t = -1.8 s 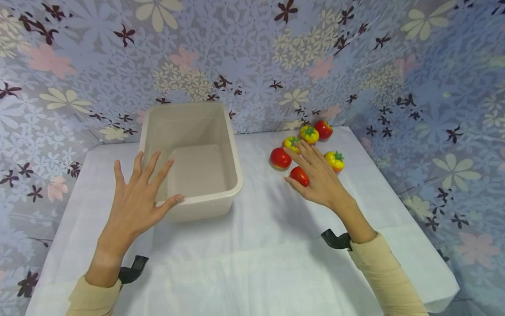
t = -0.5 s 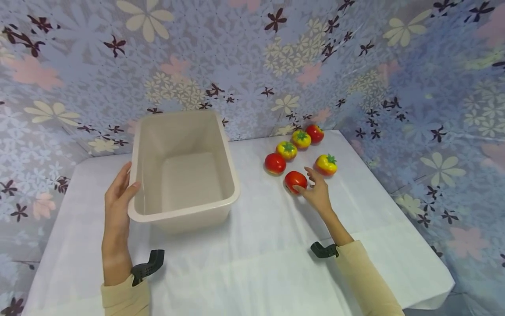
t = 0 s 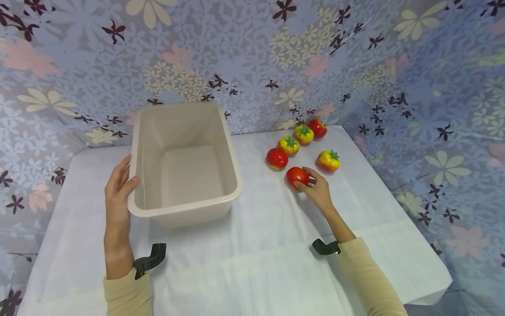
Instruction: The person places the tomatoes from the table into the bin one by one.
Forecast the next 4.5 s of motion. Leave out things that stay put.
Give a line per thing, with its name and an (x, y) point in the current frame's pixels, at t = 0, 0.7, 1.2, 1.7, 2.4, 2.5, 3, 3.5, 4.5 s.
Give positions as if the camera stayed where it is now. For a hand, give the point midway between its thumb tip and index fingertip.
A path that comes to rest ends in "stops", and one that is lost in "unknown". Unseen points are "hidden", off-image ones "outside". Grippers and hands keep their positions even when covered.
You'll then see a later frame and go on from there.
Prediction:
red and yellow tomato: (297, 177) (296, 172) (286, 168) (273, 160) (261, 148) (260, 146) (250, 142) (227, 143) (211, 155)
right hand: (305, 174) (304, 169) (293, 164) (282, 156) (271, 146) (271, 144) (261, 141) (241, 141) (222, 153)

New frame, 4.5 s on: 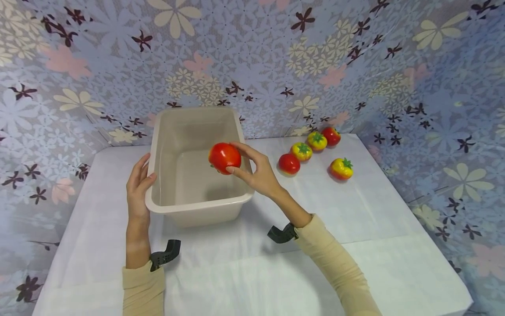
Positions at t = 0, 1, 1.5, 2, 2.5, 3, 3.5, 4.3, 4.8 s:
red and yellow tomato: (225, 158) (223, 196) stops
red and yellow tomato: (289, 164) (289, 164) (289, 164) (289, 164) (289, 164) (285, 163) (287, 162) (285, 159) (282, 154)
right hand: (236, 156) (247, 154) (268, 149) (288, 150) (292, 159) (297, 159) (294, 162) (294, 161) (292, 157)

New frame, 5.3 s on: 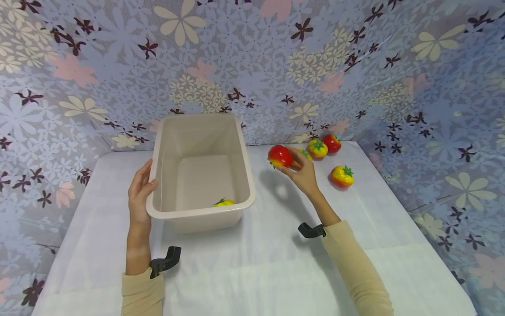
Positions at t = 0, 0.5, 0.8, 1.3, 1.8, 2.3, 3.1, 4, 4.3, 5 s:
red and yellow tomato: (280, 157) (271, 152) (268, 148) (263, 144) (251, 143) (239, 148) (227, 157) (217, 161) stops
right hand: (288, 157) (281, 152) (279, 148) (274, 143) (264, 143) (252, 147) (240, 156) (240, 156) (241, 157) (255, 152)

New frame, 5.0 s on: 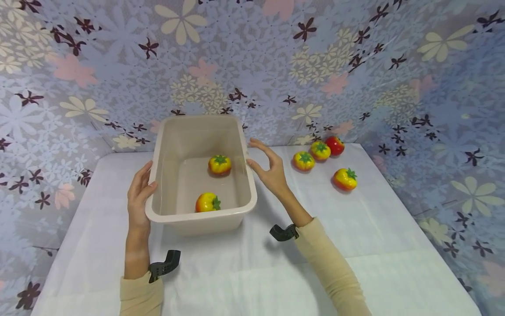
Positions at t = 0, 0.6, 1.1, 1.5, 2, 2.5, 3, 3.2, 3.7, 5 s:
right hand: (256, 153) (270, 149) (281, 149) (291, 147) (298, 146) (306, 148) (308, 153) (309, 154) (312, 158) (312, 160)

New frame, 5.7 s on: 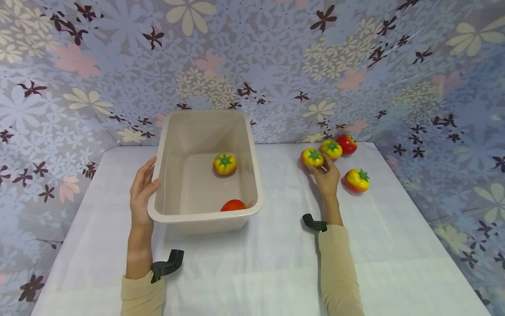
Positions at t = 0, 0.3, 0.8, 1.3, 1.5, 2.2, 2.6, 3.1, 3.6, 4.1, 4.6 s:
red and yellow tomato: (312, 159) (308, 154) (303, 144) (292, 142) (286, 141) (266, 144) (256, 150) (248, 156) (247, 159) (210, 187) (210, 187)
right hand: (321, 159) (319, 155) (313, 146) (303, 144) (297, 143) (280, 148) (271, 154) (265, 158) (261, 161) (258, 162) (264, 160)

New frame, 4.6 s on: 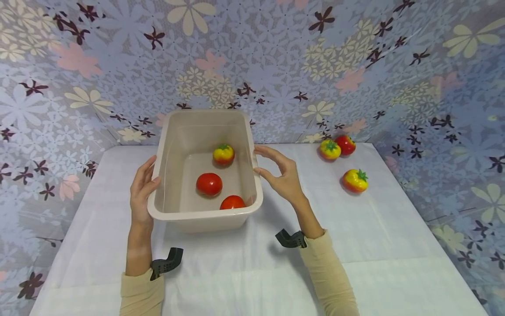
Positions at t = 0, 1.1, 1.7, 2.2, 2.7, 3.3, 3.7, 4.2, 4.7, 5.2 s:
right hand: (263, 159) (348, 142) (351, 143) (355, 146) (359, 151) (360, 163) (360, 169) (361, 175) (359, 178) (353, 173)

